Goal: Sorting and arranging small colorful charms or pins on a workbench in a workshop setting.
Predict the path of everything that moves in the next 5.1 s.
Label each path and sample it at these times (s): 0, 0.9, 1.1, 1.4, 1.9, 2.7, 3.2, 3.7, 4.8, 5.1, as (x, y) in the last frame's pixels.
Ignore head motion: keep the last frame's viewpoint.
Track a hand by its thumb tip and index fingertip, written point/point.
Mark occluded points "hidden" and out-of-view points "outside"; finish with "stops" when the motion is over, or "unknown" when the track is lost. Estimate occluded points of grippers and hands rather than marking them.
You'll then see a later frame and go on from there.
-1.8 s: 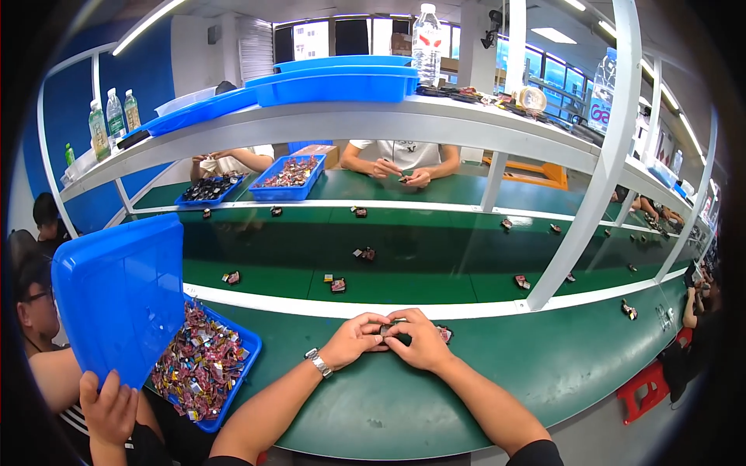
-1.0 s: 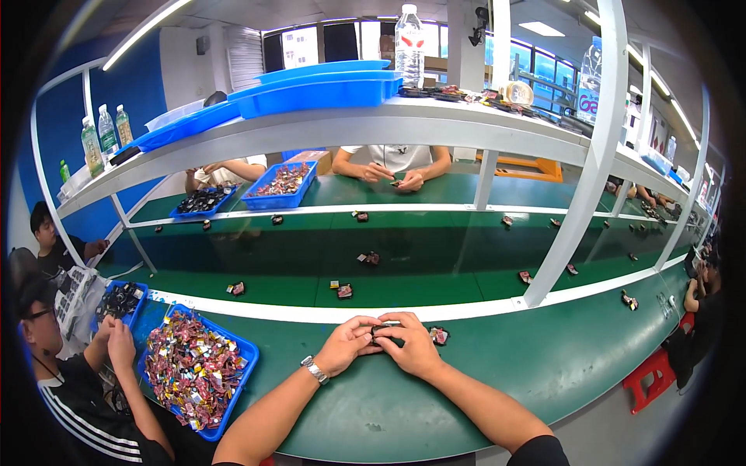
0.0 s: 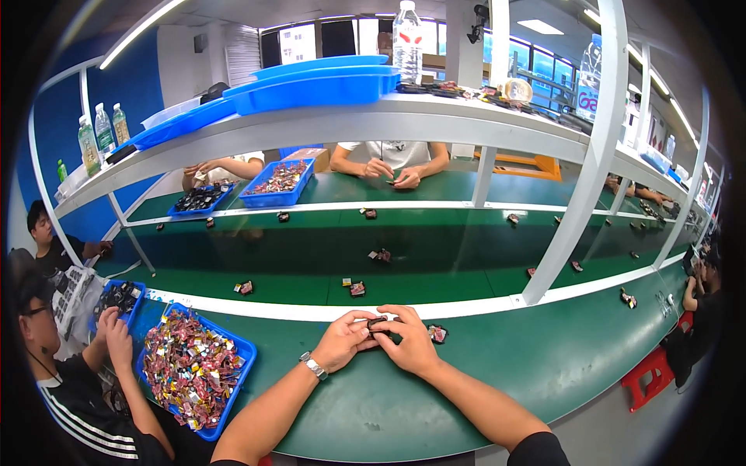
small black casing with red circuit board: (378, 326) (370, 326) (371, 327) (371, 328) (374, 328) (375, 327) (379, 315) hidden (474, 278) (474, 278)
small black casing with red circuit board: (382, 255) (382, 255) (382, 255) (382, 255) (382, 255) (382, 255) (382, 255) (382, 255) (372, 341) (368, 338)
right hand: (380, 336)/(375, 327) (382, 333)/(380, 326) (382, 334)/(380, 325) (382, 331)/(381, 326) (381, 330)/(381, 322) (380, 333)/(381, 326) (384, 321)/(385, 310) (440, 262)/(453, 243) (390, 350)/(384, 338) (385, 347)/(384, 338)

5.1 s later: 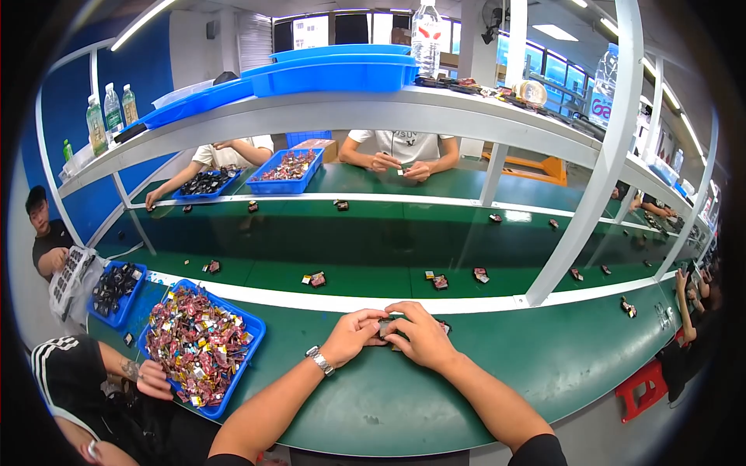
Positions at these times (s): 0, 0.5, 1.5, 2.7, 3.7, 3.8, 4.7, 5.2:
small black casing with red circuit board: (386, 327) (390, 329) (396, 325) (403, 323) (413, 325) (415, 324) (510, 283) (510, 283)
small black casing with red circuit board: (438, 282) (438, 282) (438, 282) (438, 282) (438, 282) (438, 282) (502, 280) (435, 304)
right hand: (390, 340)/(390, 331) (390, 338)/(390, 334) (386, 337)/(384, 328) (389, 333)/(390, 326) (389, 328)/(391, 319) (390, 328)/(392, 319) (491, 284)/(506, 273) (427, 312)/(434, 287)

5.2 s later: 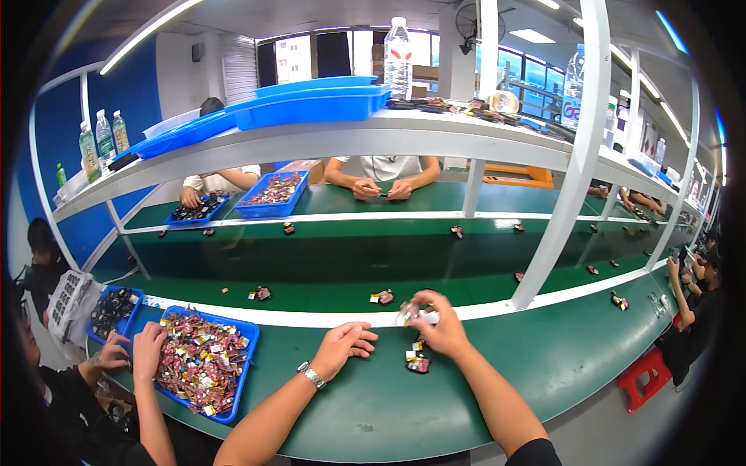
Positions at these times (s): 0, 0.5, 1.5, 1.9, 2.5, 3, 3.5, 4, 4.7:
small black casing with red circuit board: (410, 312) (378, 344) (378, 342) (383, 339) stops
left hand: (358, 328)/(369, 329) (369, 339)/(379, 328) (372, 350)/(382, 332) (370, 348)/(377, 334) (370, 345)/(376, 333) (370, 343)/(375, 333) stops
right hand: (414, 322)/(418, 298) (390, 349)/(378, 331) (383, 350)/(383, 345) (381, 352)/(379, 346) (379, 348)/(377, 343) (378, 348)/(375, 341) (376, 349)/(374, 341) (377, 350)/(373, 341) (379, 343)/(379, 335)

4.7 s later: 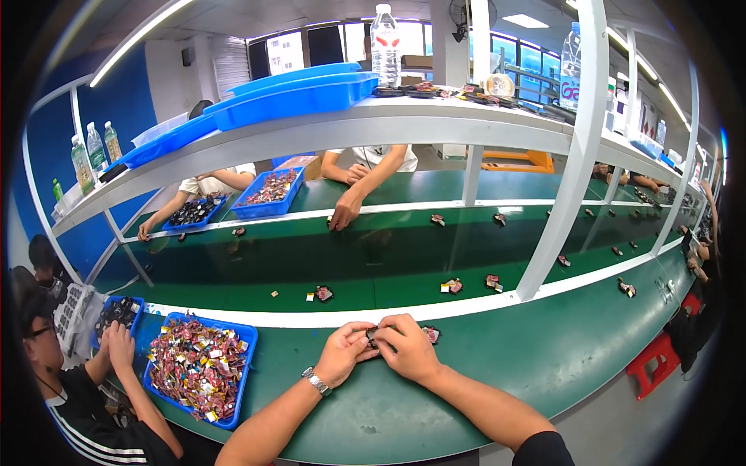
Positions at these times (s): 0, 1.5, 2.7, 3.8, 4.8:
small black casing with red circuit board: (375, 337) (372, 340) (481, 281) stops
small black casing with red circuit board: (453, 285) (453, 285) hidden (371, 362) (377, 348)
left hand: (366, 339)/(371, 327) (368, 340)/(374, 330) (363, 337)/(367, 324) (375, 344)/(391, 343) (376, 352)/(384, 335)
right hand: (379, 342)/(378, 334) (380, 343)/(379, 335) (457, 281)/(464, 265) (396, 358)/(382, 322) (388, 353)/(386, 347)

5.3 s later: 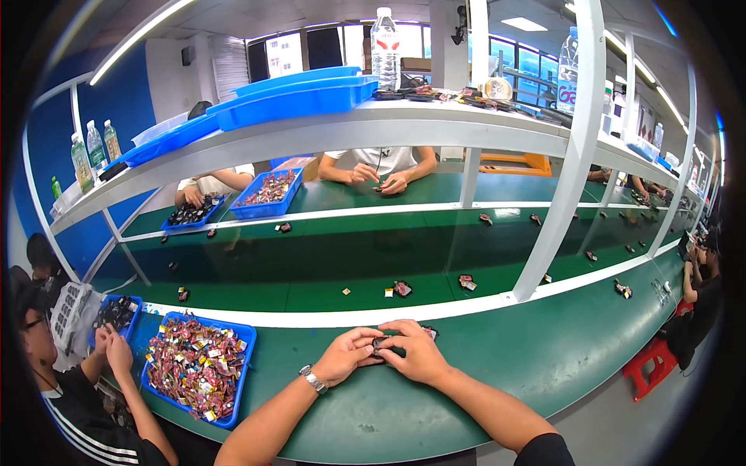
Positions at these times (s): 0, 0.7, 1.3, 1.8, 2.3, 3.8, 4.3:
small black casing with red circuit board: (402, 289) (402, 289) (402, 289) (402, 289) (402, 289) (402, 289) (461, 281)
left hand: (372, 348)/(381, 335) (371, 345)/(380, 335) (369, 344)/(375, 334) (369, 343)/(374, 332) (369, 340)/(374, 331) (370, 343)/(374, 339) (364, 337)/(365, 334)
right hand: (383, 354)/(383, 348) (382, 354)/(378, 345) (382, 352)/(378, 344) (380, 352)/(375, 342) (381, 350)/(379, 341) (386, 350)/(386, 342) (458, 291)/(467, 273)

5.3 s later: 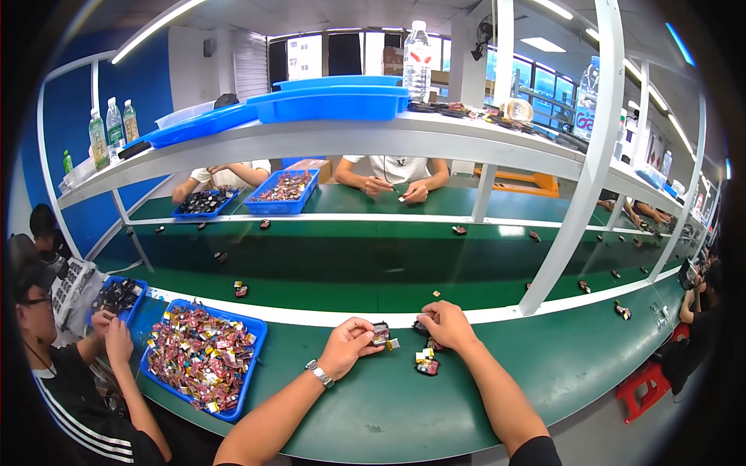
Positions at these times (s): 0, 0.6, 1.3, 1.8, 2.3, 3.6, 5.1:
right hand: (423, 319)/(427, 310) (388, 343)/(387, 338) (386, 347)/(386, 342) (383, 348)/(380, 340) (383, 347)/(380, 338) stops

